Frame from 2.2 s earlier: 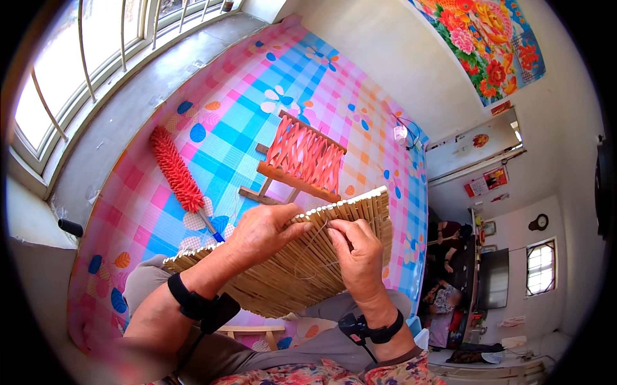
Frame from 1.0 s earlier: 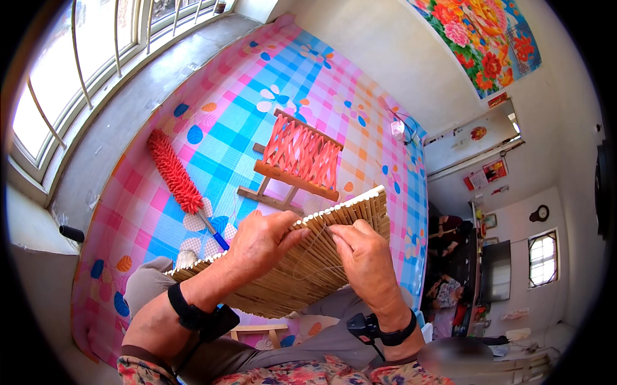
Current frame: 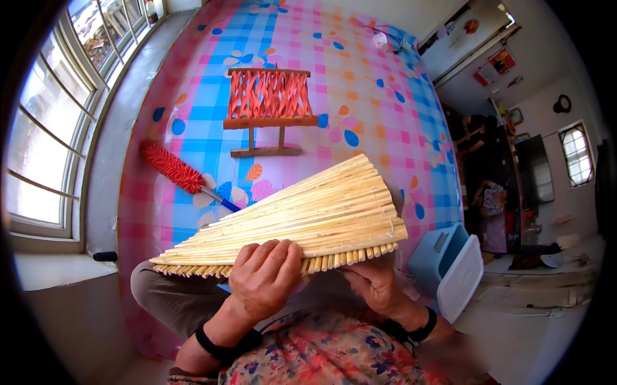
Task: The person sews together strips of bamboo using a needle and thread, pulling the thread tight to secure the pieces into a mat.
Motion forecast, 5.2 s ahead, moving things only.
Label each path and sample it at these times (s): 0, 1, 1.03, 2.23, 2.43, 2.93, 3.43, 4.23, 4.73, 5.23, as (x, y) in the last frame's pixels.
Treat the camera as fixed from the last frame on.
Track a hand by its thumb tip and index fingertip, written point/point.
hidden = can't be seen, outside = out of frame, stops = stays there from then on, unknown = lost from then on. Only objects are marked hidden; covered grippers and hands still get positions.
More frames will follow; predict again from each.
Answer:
bamboo strip mat: (304, 223) (303, 215) (303, 215) (299, 215) (301, 214) (302, 196) (297, 215) (270, 177) (258, 176) (263, 173)
needle with white thread: hidden hidden hidden hidden hidden hidden hidden (368, 189) (409, 157) (405, 242)
left hand: (295, 265)/(296, 247) (299, 264)/(300, 246) (297, 265)/(299, 246) (297, 261)/(297, 249) (298, 262)/(297, 248) (305, 229)/(299, 211) (300, 193)/(287, 195) (226, 140)/(218, 161) (214, 140)/(213, 154) (217, 138)/(215, 150)
right hand: (342, 275)/(339, 263) (346, 276)/(339, 268) (347, 276)/(339, 267) (343, 280)/(336, 266) (342, 283)/(334, 269) (331, 227)/(333, 221) (324, 207)/(325, 204) (375, 165)/(367, 164) (448, 133)/(440, 126) (426, 220)/(422, 222)

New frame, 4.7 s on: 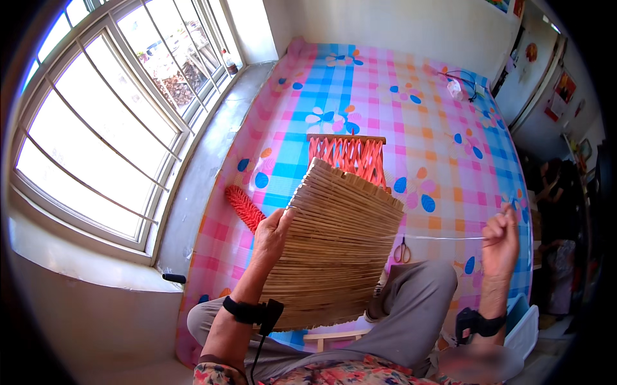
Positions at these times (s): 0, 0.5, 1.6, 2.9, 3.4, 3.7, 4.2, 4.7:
bamboo strip mat: (328, 245) (332, 244) (357, 255) (357, 256) (352, 264) (372, 272) (409, 308) (414, 321)
needle with white thread: (472, 238) (457, 319) (371, 257) (352, 253) (352, 252) hidden hidden hidden
left hand: (290, 210)/(289, 220) (293, 209)/(291, 217) (337, 253)/(324, 255) (334, 261)/(329, 252) (335, 262)/(330, 253) (358, 278)/(353, 269) (396, 354)/(408, 329) (399, 367)/(413, 348)
right hand: (513, 210)/(506, 203) (483, 298)/(478, 300) (380, 268)/(380, 257) (359, 267)/(355, 254) (363, 266)/(357, 254) (388, 278)/(381, 268) (430, 347)/(427, 336) (439, 360)/(437, 356)

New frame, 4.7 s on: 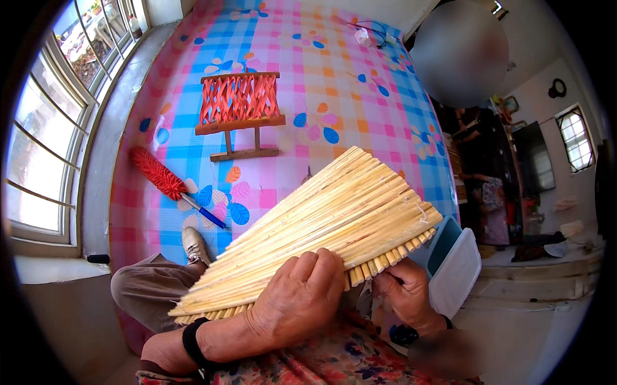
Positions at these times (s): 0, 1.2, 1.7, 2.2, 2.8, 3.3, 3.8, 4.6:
bamboo strip mat: (323, 231) (304, 226) (299, 226) (302, 223) (303, 222) (306, 218) (311, 206) (300, 203)
needle with white thread: hidden hidden (360, 278) hidden hidden hidden hidden (335, 248)
left hand: (325, 289)/(332, 262) (310, 280)/(312, 256) (311, 278)/(314, 252) (310, 280)/(316, 254) (314, 282)/(318, 258) (327, 277)/(314, 253) (326, 253)/(313, 242) (303, 247)/(296, 229)
right hand: (371, 276)/(367, 271) (349, 281)/(351, 286) (364, 277)/(360, 275) (367, 271)/(359, 266) (355, 269)/(355, 266) (349, 264)/(346, 250) (339, 246)/(335, 232) (355, 251)/(350, 241)

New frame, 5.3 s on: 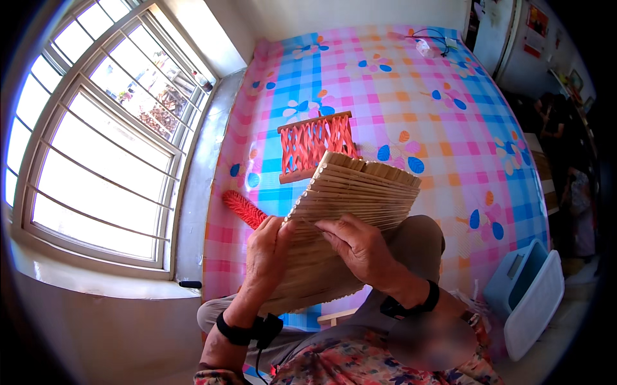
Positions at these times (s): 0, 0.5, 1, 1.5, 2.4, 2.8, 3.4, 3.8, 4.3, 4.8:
bamboo strip mat: (328, 236) (324, 235) (323, 236) (323, 236) (323, 236) (323, 236) (323, 236) (329, 241) (357, 256) (355, 260)
right hand: (325, 239)/(319, 224) (320, 238)/(311, 224) (324, 240)/(314, 227) (328, 240)/(315, 225) (327, 237)/(316, 225) (328, 234)/(315, 221) (329, 235)/(315, 223) (351, 247)/(340, 236) (388, 290)/(379, 277) (387, 293)/(388, 292)

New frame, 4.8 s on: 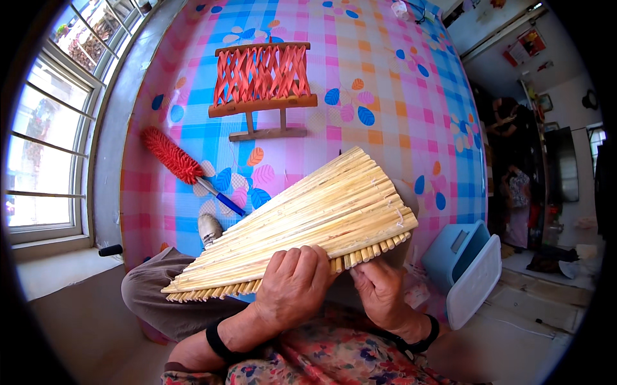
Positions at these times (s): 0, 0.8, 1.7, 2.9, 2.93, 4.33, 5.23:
left hand: (328, 272)/(319, 250) (328, 290)/(320, 271) (333, 291)/(320, 273) (336, 278)/(328, 262) (335, 278)/(328, 262) (334, 281)/(331, 263) (328, 294)/(334, 271)
right hand: (351, 270)/(352, 268) (366, 297)/(359, 288) (360, 293)/(357, 282) (354, 275)/(354, 261) (354, 275)/(354, 261) (364, 281)/(363, 270) (382, 296)/(377, 291)

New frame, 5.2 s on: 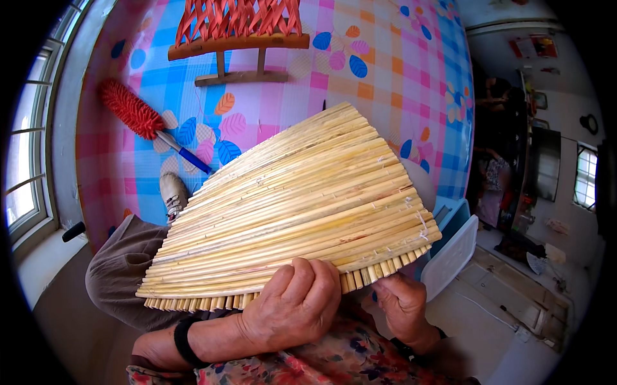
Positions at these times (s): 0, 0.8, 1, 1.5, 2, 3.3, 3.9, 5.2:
bamboo strip mat: (299, 212) (299, 211) (296, 213) (299, 212) (299, 209) (301, 221) (300, 207) (280, 184)
left hand: (316, 291)/(325, 266) (313, 292)/(322, 267) (313, 292)/(321, 268) (319, 288)/(324, 270) (314, 284)/(311, 262) (323, 293)/(301, 271) (305, 233)/(293, 237) (155, 153)/(146, 169)
right hand: (372, 287)/(368, 281) (369, 281)/(365, 277) (365, 281)/(361, 275) (366, 280)/(363, 267) (353, 281)/(351, 266) (340, 281)/(334, 263) (335, 248)/(335, 244) (281, 193)/(252, 154)

